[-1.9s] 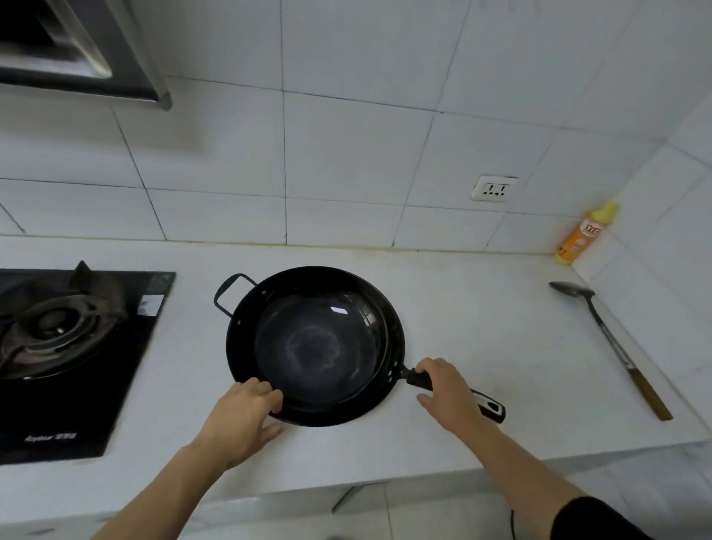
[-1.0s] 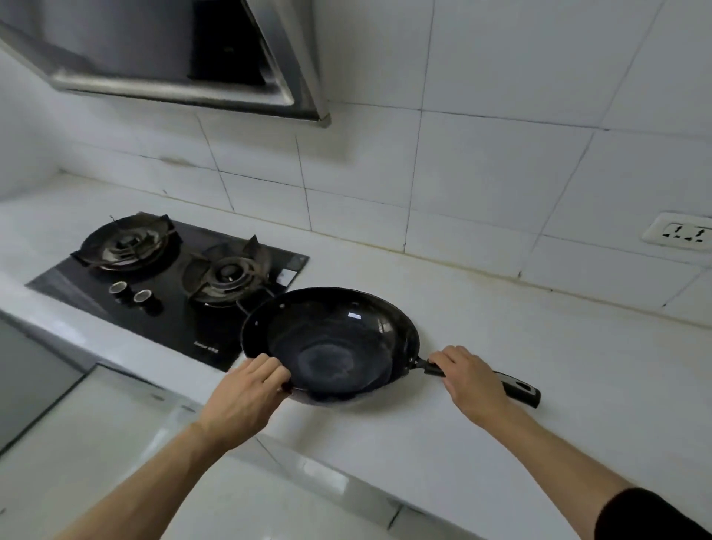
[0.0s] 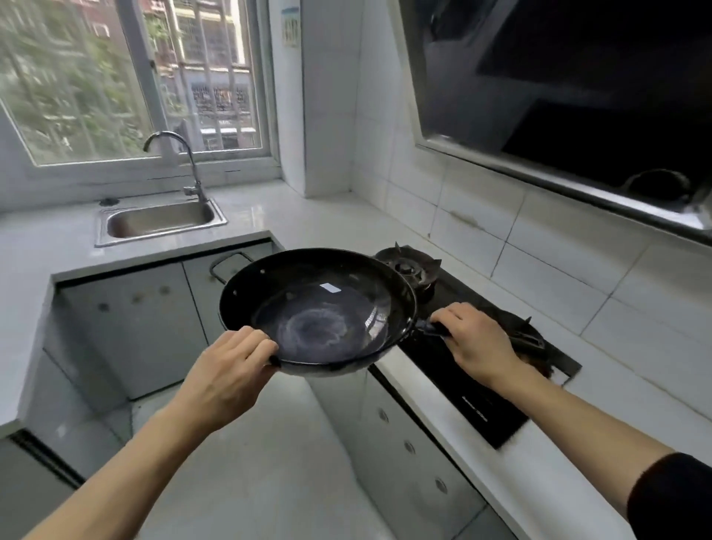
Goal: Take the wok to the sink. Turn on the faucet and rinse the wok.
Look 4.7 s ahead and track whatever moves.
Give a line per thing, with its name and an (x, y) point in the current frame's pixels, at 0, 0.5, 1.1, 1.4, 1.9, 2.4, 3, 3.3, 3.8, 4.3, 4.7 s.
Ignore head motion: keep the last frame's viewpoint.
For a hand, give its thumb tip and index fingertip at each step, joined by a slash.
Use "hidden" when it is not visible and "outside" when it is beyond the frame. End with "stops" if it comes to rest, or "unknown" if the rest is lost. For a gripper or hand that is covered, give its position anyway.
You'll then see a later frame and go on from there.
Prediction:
black wok: (318, 311) (244, 223) (183, 204) (155, 200) (148, 190) (138, 186) (140, 186) (145, 193) (151, 204) (154, 202) (155, 198)
left hand: (275, 359)/(267, 354) (214, 262)/(208, 258) (155, 228)/(150, 226) (127, 221)/(122, 219) (125, 203)/(120, 202) (115, 200)/(111, 196) (118, 197)/(111, 196) (119, 212)/(117, 205) (125, 225)/(128, 220) (136, 219)/(133, 211) (146, 201)/(137, 202)
right hand: (449, 339)/(435, 324) (345, 244)/(336, 234) (274, 216)/(264, 210) (247, 210)/(235, 203) (222, 203)/(214, 197) (208, 196)/(200, 191) (204, 198)/(195, 192) (207, 204)/(196, 198) (210, 213)/(202, 208) stops

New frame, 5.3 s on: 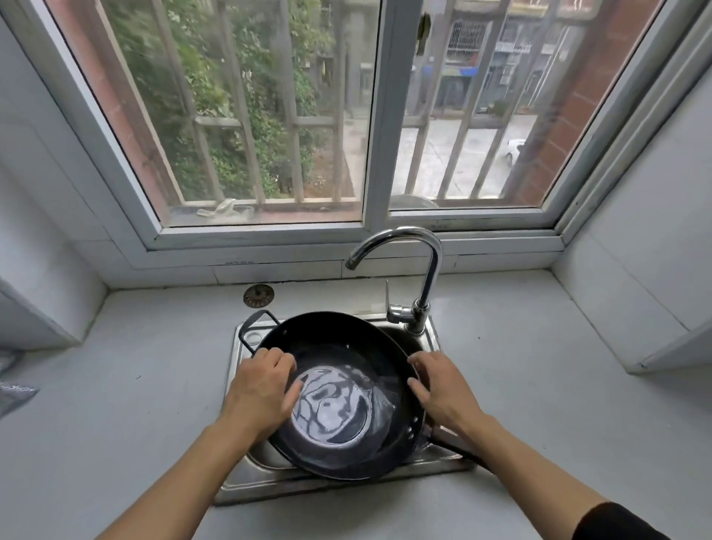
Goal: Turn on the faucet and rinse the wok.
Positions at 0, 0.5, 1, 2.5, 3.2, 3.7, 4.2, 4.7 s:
chrome faucet lever: (390, 306) (390, 306) (389, 296) (382, 292) (380, 288) (375, 299) stops
left hand: (301, 387)/(290, 380) (302, 368)/(296, 357) (301, 364)/(293, 351) (245, 386)/(257, 348) (250, 385)/(255, 348) (247, 364)/(252, 336) (255, 359)/(284, 332) (251, 398)/(255, 384)
right hand: (409, 378)/(408, 361) (391, 325)/(387, 297) (393, 325)/(378, 306) (402, 331)/(384, 316) (397, 326)/(382, 311) (416, 373)/(405, 345) (432, 445)/(421, 401) (439, 443)/(418, 406)

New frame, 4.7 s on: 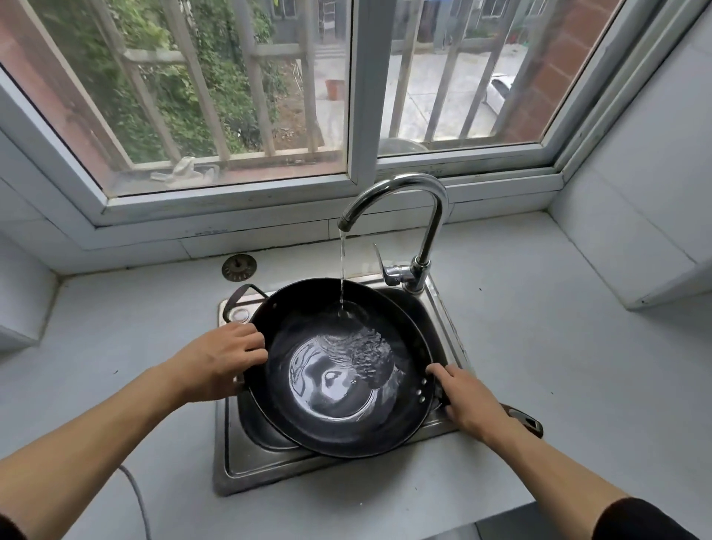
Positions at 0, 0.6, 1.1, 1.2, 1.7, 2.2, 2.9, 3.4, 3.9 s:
black wok: (339, 367) (336, 370) (337, 371) (338, 372) (354, 374) (379, 368) (405, 359) (407, 352) (413, 341)
left hand: (248, 385)/(250, 370) (209, 389)/(252, 341) (231, 334)/(274, 311) (233, 337)/(276, 312) (263, 361)/(293, 324) (268, 355)/(306, 322) (290, 346)/(329, 312) (295, 342)/(330, 309) (306, 336)/(332, 297)
right hand: (452, 403)/(427, 368) (450, 406)/(425, 373) (454, 401)/(426, 370) (455, 401)/(427, 370) (483, 389)/(447, 359) (522, 377)/(481, 347) (561, 358)/(510, 328) (567, 352)/(512, 322) (588, 384)/(530, 332)

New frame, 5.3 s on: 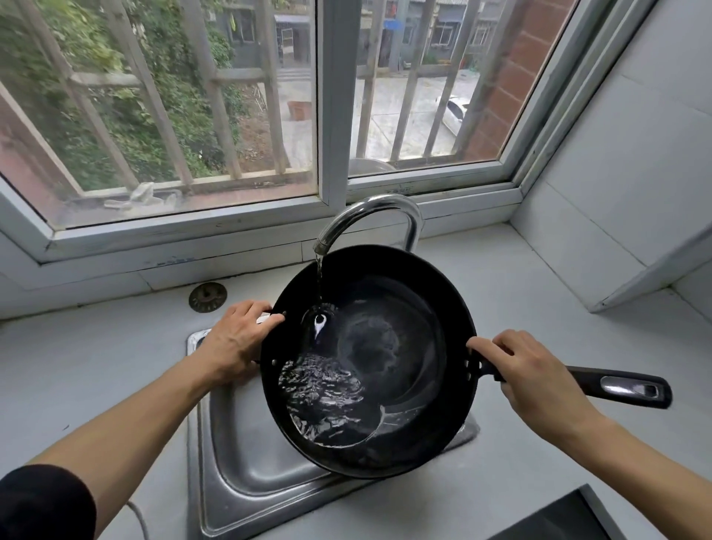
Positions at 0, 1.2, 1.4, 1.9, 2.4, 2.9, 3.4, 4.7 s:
black wok: (369, 361) (306, 402) (299, 403) (269, 406) (252, 391) (233, 390) (236, 367) (263, 302)
left hand: (245, 387)/(275, 325) (158, 411)/(211, 340) (150, 414)/(201, 344) (103, 426)/(161, 348) (84, 424)/(138, 334) (58, 431)/(112, 333) (76, 412)/(114, 313) (113, 358)/(136, 286)
right hand: (522, 389)/(475, 347) (439, 374)/(400, 341) (430, 375)/(393, 342) (399, 374)/(360, 343) (379, 356)/(344, 325) (363, 354)/(329, 322) (369, 344)/(335, 310) (387, 312)/(361, 270)

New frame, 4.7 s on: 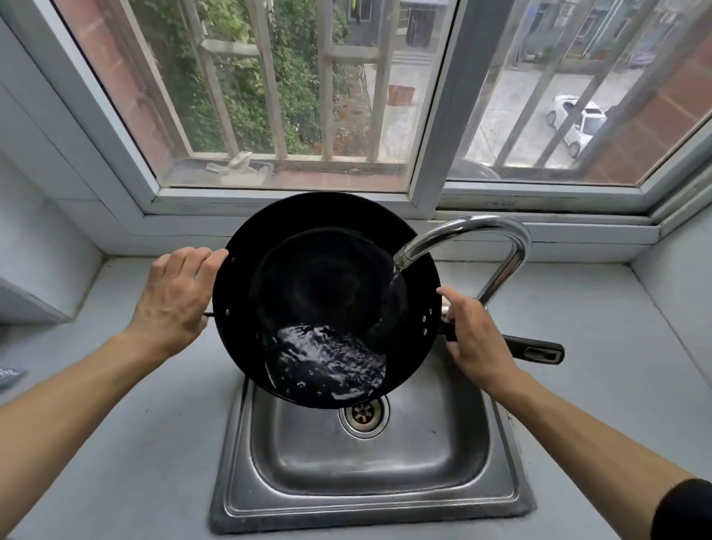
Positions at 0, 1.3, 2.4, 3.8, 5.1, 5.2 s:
black wok: (327, 299) (382, 286) (443, 335) (403, 380) (357, 403) (356, 401)
left hand: (183, 320)/(214, 256) (270, 312)/(276, 249) (335, 358)/(336, 293) (285, 398)/(296, 319) (250, 383)/(257, 353) (250, 387)/(253, 356)
right hand: (457, 342)/(439, 289) (530, 331)/(504, 272) (637, 393)/(563, 300) (579, 434)/(528, 350) (479, 461)/(463, 422) (477, 455)/(462, 421)

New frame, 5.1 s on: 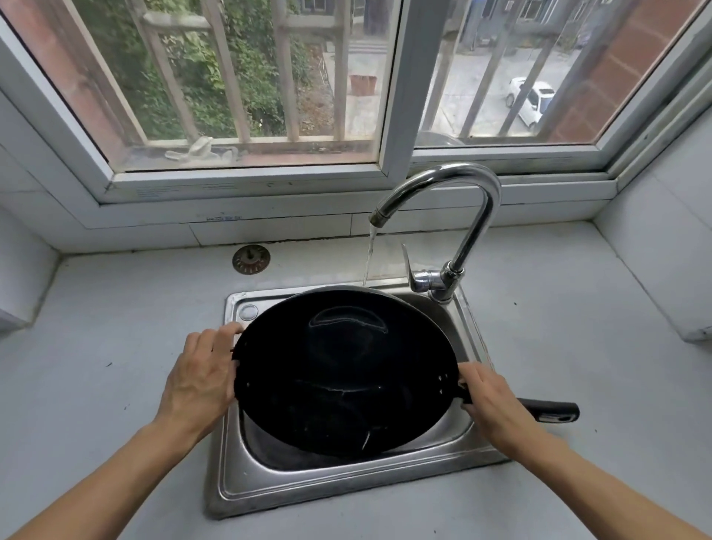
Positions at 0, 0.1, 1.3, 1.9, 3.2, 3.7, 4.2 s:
black wok: (346, 372) (345, 371) (347, 341) (357, 314) (408, 310) (373, 311) (334, 309)
left hand: (233, 365)/(238, 333) (234, 369)/(234, 336) (233, 351)/(230, 334) (249, 325)/(246, 306) (302, 291)/(307, 270) (264, 315)/(263, 294) (224, 335)/(219, 316)
right hand: (469, 415)/(451, 379) (467, 409)/(450, 378) (435, 381)/(452, 360) (442, 354)/(458, 333) (479, 369)/(498, 356) (460, 358)/(477, 338) (431, 334)/(444, 312)

